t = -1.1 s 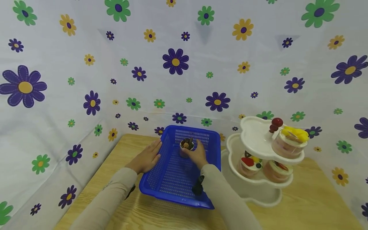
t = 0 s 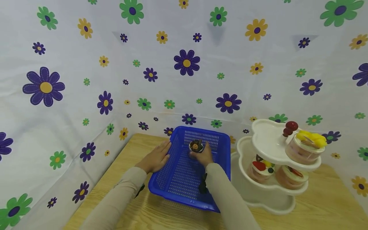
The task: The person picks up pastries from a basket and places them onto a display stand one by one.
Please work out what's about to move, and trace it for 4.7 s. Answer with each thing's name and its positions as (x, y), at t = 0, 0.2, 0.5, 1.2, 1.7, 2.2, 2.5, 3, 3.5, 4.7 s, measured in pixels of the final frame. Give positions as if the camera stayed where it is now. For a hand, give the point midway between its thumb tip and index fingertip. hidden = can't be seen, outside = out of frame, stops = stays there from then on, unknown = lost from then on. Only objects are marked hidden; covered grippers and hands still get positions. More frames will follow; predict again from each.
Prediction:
chocolate-topped pastry cup: (196, 148) (196, 148) (196, 149) (197, 148) (197, 141) (213, 152) (227, 165) (248, 190) (253, 205) (283, 201)
right hand: (200, 146) (198, 147) (197, 149) (198, 146) (199, 139) (216, 150) (230, 162) (249, 187) (256, 202) (284, 198)

